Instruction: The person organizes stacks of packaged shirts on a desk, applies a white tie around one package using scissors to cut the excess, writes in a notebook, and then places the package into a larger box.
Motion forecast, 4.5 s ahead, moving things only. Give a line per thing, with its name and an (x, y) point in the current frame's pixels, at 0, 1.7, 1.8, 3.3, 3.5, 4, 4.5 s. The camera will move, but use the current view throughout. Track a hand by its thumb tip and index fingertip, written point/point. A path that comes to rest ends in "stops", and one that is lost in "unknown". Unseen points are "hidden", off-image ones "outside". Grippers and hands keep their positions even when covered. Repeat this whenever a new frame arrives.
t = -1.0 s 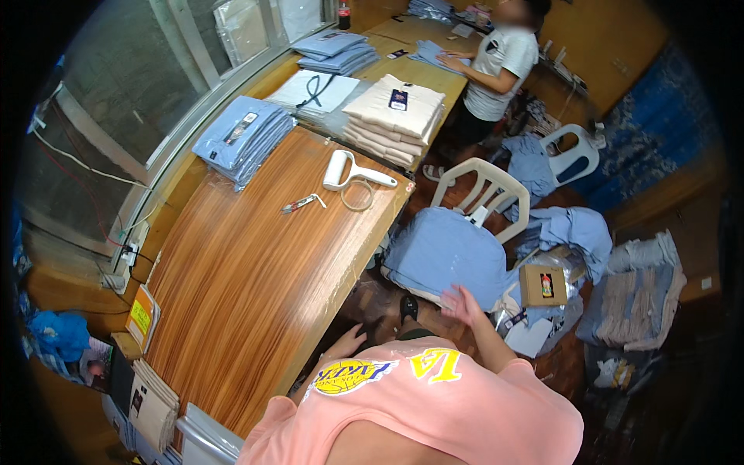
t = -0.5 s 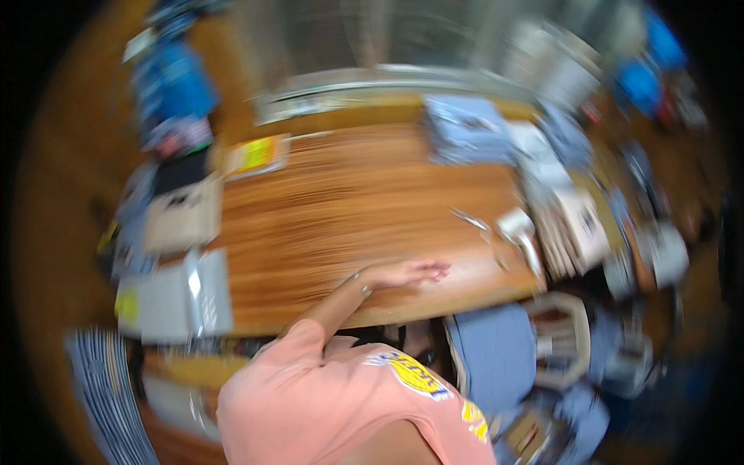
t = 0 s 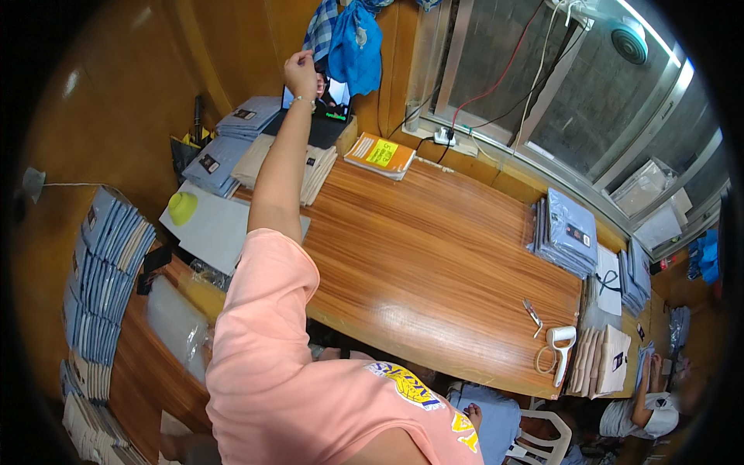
blue checkered cloth: (321, 30) outside outside (463, 455) (478, 452) (488, 462) (473, 462)
left hand: (315, 55)/(311, 51) (527, 440)/(530, 444) (527, 438)/(530, 443) (523, 409)/(520, 413) stops
right hand: (469, 405)/(469, 404) (606, 456)/(616, 439) (608, 464)/(616, 452) unknown

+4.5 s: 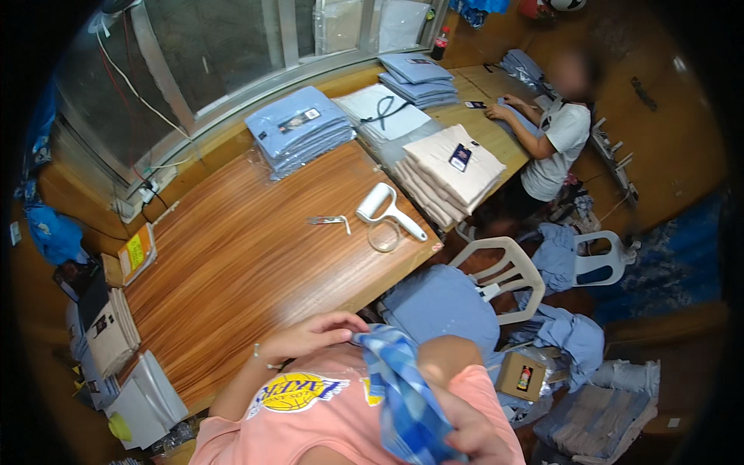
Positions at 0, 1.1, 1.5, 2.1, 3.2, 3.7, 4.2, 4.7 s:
blue checkered cloth: (401, 393) (296, 369) (311, 356) (349, 395) (274, 296) (146, 302) (141, 289) (67, 320)
left hand: (353, 334)/(367, 330) (309, 344)/(313, 328) (312, 341)/(317, 330) (326, 317)/(333, 308) (259, 325)/(268, 319) (135, 331)/(137, 325) (131, 315)/(130, 300) (48, 286)/(52, 285)

